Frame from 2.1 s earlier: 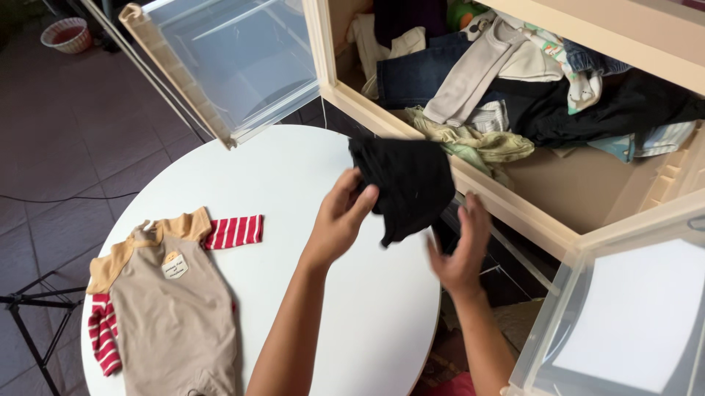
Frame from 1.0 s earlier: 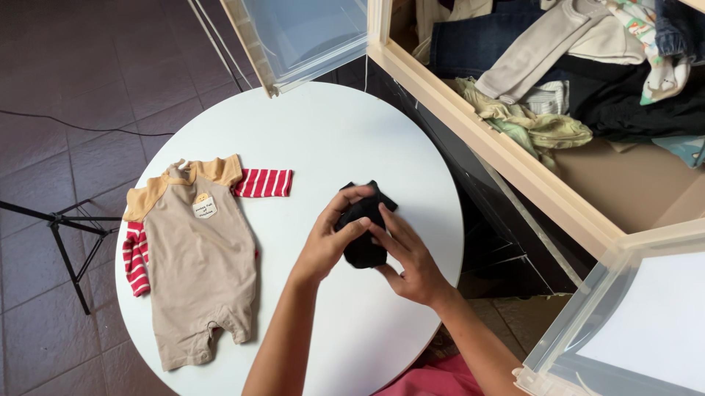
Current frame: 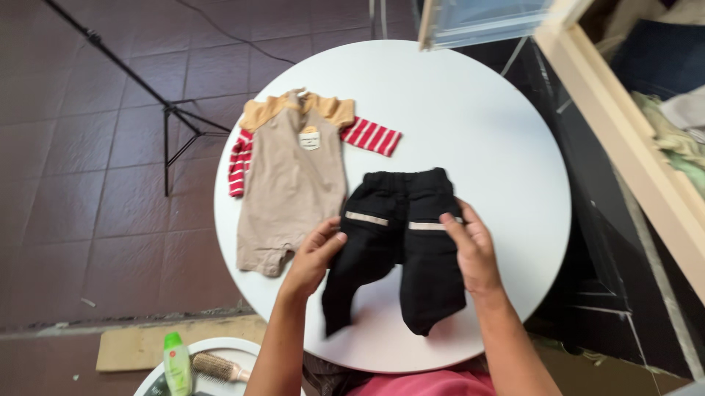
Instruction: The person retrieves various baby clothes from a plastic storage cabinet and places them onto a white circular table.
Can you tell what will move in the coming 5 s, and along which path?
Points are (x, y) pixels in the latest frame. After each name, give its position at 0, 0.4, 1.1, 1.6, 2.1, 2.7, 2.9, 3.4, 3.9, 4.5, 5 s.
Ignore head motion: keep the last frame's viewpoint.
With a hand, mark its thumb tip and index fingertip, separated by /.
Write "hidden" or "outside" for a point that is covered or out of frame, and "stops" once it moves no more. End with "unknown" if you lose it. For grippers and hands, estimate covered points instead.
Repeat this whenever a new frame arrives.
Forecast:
black baby pants: (399, 236) (295, 172) (294, 140) stops
pale yellow-green garment: (672, 137) (672, 137) (672, 137) outside outside outside stops
left hand: (344, 234)/(349, 220) (248, 170)/(243, 153) (412, 130)/(422, 117) outside outside outside outside outside outside outside outside/(699, 212)
right hand: (444, 214)/(439, 195) (350, 162)/(361, 138) (570, 243)/(557, 235) (680, 232)/outside (699, 223)/(699, 219) outside outside outside outside outside outside

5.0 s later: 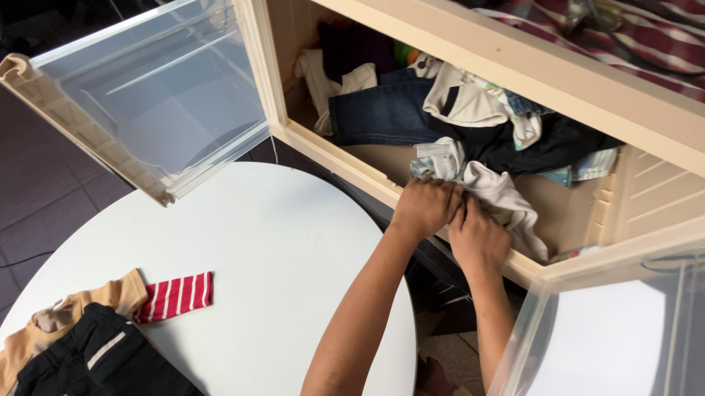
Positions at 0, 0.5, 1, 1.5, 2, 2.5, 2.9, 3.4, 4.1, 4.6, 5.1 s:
light blue baby jeans: (523, 105) (523, 105) (523, 105) (523, 105) (523, 105) (516, 110) (512, 168) (507, 180) (341, 263) (262, 367) (291, 351)
white polo shirt with black collar: (463, 99) (463, 99) (463, 99) (463, 99) (467, 113) (460, 128) stops
left hand: (460, 193)/(448, 195) (448, 193)/(450, 176) (464, 190)/(467, 169) (465, 167)/(464, 144) (498, 158)/(503, 133) (507, 132)/(505, 112) (518, 215)/(540, 194) (449, 184)/(461, 166) (298, 243)/(309, 227) (240, 338)/(255, 327) (299, 395)/(296, 387)
right hand: (461, 203)/(467, 195) (484, 198)/(472, 186) (490, 192)/(492, 176) (459, 197)/(480, 180) (471, 195)/(485, 190) (470, 195)/(476, 187) (465, 200)/(476, 199) (460, 205)/(488, 190) (418, 276)/(427, 256) (325, 391)/(324, 323) (320, 345)/(318, 315)

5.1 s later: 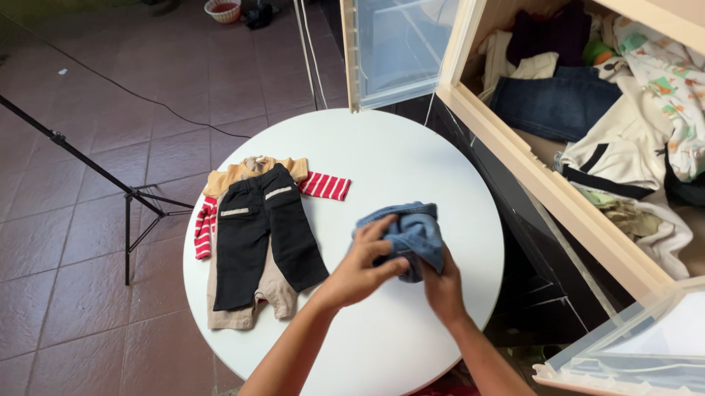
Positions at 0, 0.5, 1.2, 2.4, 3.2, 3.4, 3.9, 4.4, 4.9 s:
light blue baby jeans: (405, 236) (390, 245) (350, 266) (264, 214) (267, 205) (271, 211) (262, 196) stops
left hand: (403, 266)/(397, 265) (327, 232)/(316, 219) (297, 260)/(306, 248) (210, 219)/(213, 207) (258, 227)/(236, 212) (258, 228)/(236, 212) (261, 214)/(248, 203) (470, 153)/(479, 135) (572, 163)/(587, 129)
right hand: (419, 253)/(421, 236) (449, 234)/(422, 232) (420, 251)/(410, 245) (308, 178)/(300, 187) (316, 204)/(325, 188) (313, 228)/(334, 205) (377, 211)/(372, 207) (491, 194)/(489, 187) (587, 190)/(594, 178)

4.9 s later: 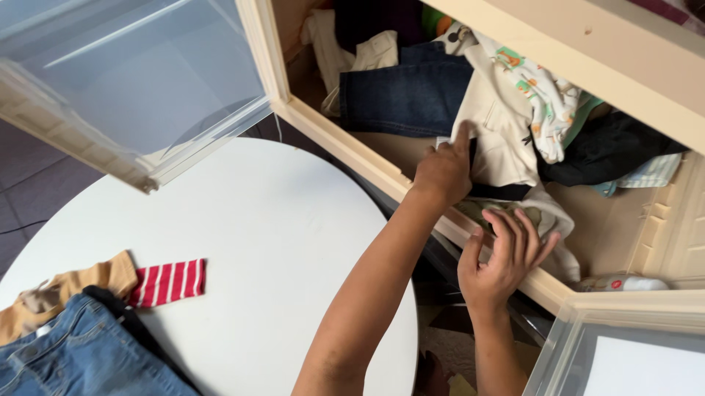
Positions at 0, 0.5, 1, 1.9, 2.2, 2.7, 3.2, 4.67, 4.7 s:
white polo shirt with black collar: (498, 132) (491, 196) (394, 185) (357, 275) (448, 276) (469, 279) (424, 270) (150, 324) (148, 328)
left hand: (458, 173)/(463, 128) (510, 236)/(550, 217) (354, 162)/(327, 136) (308, 261)/(316, 238) (391, 262)/(401, 225) (433, 258)/(456, 235) (353, 234)/(364, 224) outside outside
right hand: (481, 227)/(485, 213) (515, 243)/(572, 224) (429, 290)/(425, 271) (375, 284)/(386, 276) (451, 264)/(462, 252) (458, 273)/(478, 261) (505, 267)/(502, 259) (211, 360)/(234, 345) (213, 365)/(235, 350)

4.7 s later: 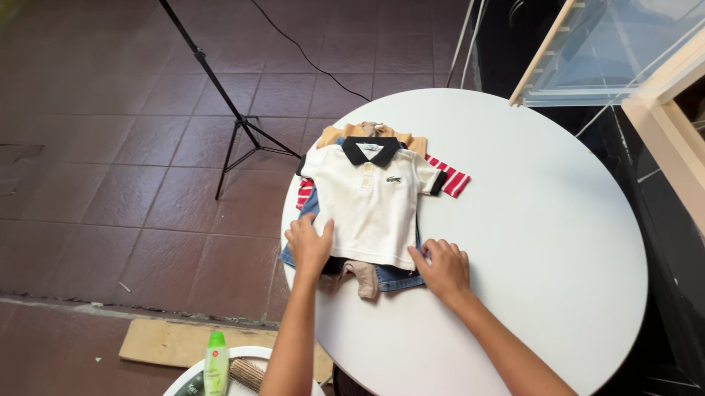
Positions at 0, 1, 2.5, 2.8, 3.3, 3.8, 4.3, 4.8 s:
white polo shirt with black collar: (369, 200) (334, 196) stops
dark blue baby jeans: outside outside outside outside outside (516, 320) (523, 308) (582, 324)
left hand: (331, 223)/(311, 214) (425, 219)/(425, 212) outside outside (601, 357)/(613, 349) (536, 316)/(514, 332) (550, 298)/(521, 302) (596, 327)/(602, 326)
right hand: (411, 252)/(425, 257) (465, 260)/(463, 252) outside outside (695, 352)/outside (553, 328)/(535, 305) (606, 333)/(589, 299) (637, 348)/(607, 318)

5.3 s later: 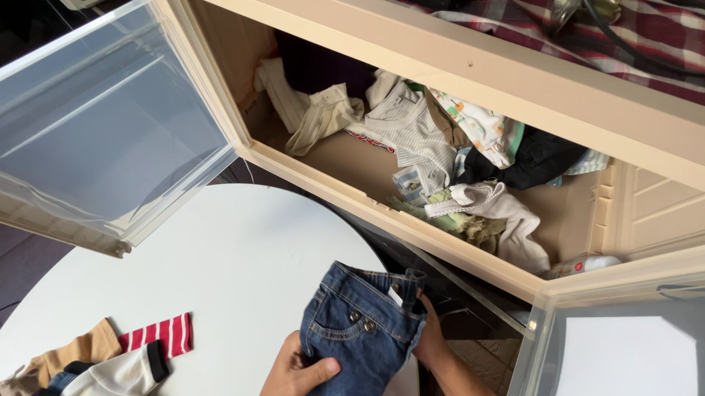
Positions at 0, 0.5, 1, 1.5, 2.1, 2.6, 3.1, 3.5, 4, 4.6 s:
dark blue baby jeans: (361, 328) (375, 331) (360, 315) (313, 325) outside outside outside outside outside hidden
left hand: (338, 358)/(344, 335) (356, 354)/(353, 338) (350, 321)/(359, 314) (263, 320)/(274, 296) outside outside outside outside (414, 220)/(421, 197) (433, 203)/(436, 202)
right hand: (395, 309)/(394, 293) (417, 291)/(398, 288) (423, 280)/(396, 275) (402, 325)/(373, 282) outside (168, 395)/(168, 373) outside/(208, 393) (333, 299)/(326, 294) (457, 237)/(460, 234) (457, 235)/(492, 202)

